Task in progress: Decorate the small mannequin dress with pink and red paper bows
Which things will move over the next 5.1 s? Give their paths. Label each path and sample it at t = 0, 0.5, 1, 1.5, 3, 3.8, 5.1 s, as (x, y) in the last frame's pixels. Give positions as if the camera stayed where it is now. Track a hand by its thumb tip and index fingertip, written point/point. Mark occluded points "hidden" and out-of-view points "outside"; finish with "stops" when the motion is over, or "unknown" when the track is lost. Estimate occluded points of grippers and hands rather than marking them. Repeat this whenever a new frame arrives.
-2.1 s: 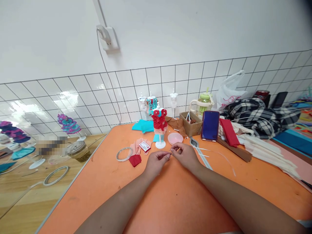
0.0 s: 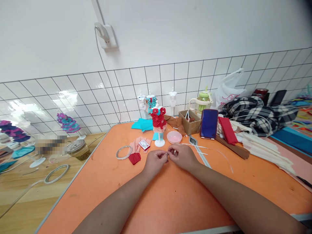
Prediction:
left hand: (167, 155)/(170, 158) (167, 154)/(170, 154) (164, 150)/(167, 150) (165, 152)/(167, 151) (165, 152)/(168, 154) (163, 150)/(166, 153) (164, 151)/(167, 151)
right hand: (171, 153)/(169, 153) (174, 144)/(176, 145) (188, 115)/(185, 115) (175, 131)/(172, 132) (177, 138)/(174, 138) (167, 140)/(165, 141) (166, 148)/(164, 149)

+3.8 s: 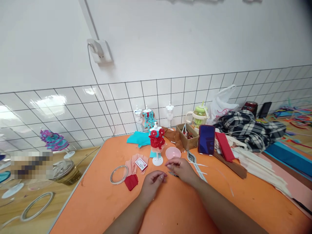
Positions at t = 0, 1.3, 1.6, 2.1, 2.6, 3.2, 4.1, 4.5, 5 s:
left hand: (164, 175)/(166, 177) (164, 175)/(167, 174) (163, 173)/(164, 165) (163, 173)/(165, 172) (162, 174)/(165, 172) (163, 175)/(166, 176) (168, 181)/(170, 178) (166, 177)/(169, 171) (163, 173)/(165, 172)
right hand: (168, 163)/(165, 164) (166, 170)/(164, 171) (168, 166)/(165, 167) (166, 170)/(161, 169) (165, 172)/(159, 168) (164, 173)/(162, 172) (168, 175)/(167, 176) (168, 172)/(166, 173) (166, 171)/(165, 172)

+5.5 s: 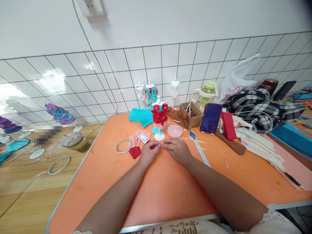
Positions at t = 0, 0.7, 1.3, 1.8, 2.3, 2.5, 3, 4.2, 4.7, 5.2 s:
left hand: (161, 145)/(161, 146) (163, 147)/(164, 147) (161, 146)/(164, 146) (159, 145)/(164, 145) (161, 145)/(165, 145) (162, 145)/(164, 145) (161, 144)/(163, 147) (163, 150)/(162, 141) (165, 154)/(162, 143) (164, 154)/(163, 142)
right hand: (165, 147)/(161, 147) (165, 146)/(161, 145) (167, 145)/(165, 145) (167, 145)/(164, 144) (167, 143)/(165, 143) (166, 145)/(162, 144) (164, 146)/(163, 145) (164, 125)/(162, 126) (168, 122)/(167, 122) (166, 122)/(164, 121)

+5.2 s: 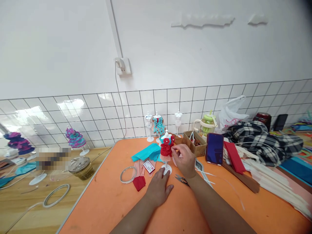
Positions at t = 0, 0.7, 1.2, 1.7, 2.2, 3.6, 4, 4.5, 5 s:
small mannequin in red and pink dress: (167, 148) (166, 149) (166, 148) (166, 148) (164, 150) (169, 160) (175, 164) (176, 164) (176, 166)
left hand: (172, 186)/(170, 171) (173, 186)/(171, 172) (174, 186)/(171, 171) (174, 186)/(171, 172) (166, 177)/(164, 171) (164, 179)/(165, 183) (166, 181)/(166, 186) stops
right hand: (174, 150)/(172, 150) (169, 150)/(168, 148) (169, 148)/(168, 147) (167, 148)/(168, 147) (176, 168)/(174, 166) (187, 159)/(188, 149) (183, 154)/(178, 138) (179, 152)/(176, 149) (177, 155)/(177, 150)

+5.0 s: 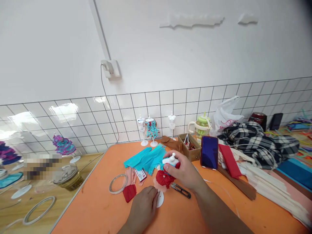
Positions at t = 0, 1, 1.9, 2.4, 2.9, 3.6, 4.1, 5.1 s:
small mannequin in red and pink dress: (165, 177) (147, 162) (158, 181) (159, 174) (118, 146) (126, 135) (130, 131) (130, 130)
left hand: (157, 194)/(158, 200) (151, 188)/(155, 196) (155, 197)/(161, 214) (156, 192)/(159, 203) (134, 158)/(134, 158) unknown
right hand: (165, 166)/(165, 160) (174, 159)/(168, 146) (162, 169)/(169, 144) (164, 165)/(170, 142) (176, 215)/(169, 197) (170, 206)/(166, 193) (170, 204)/(166, 193) (169, 198)/(167, 194)

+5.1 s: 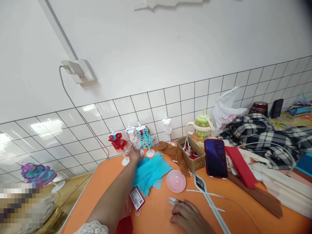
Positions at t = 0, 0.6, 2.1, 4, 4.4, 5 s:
bare white mini mannequin: (133, 136) (134, 142) outside (151, 164) stops
cream crepe paper sheet: (291, 190) (291, 190) (291, 190) hidden outside outside
turquoise crepe paper: (151, 171) (151, 171) (136, 180) stops
left hand: (139, 148)/(136, 145) (136, 151)/(137, 150) outside outside outside outside/(147, 230)
right hand: (176, 230)/(172, 223) outside/(172, 224) (135, 202)/(135, 193) unknown

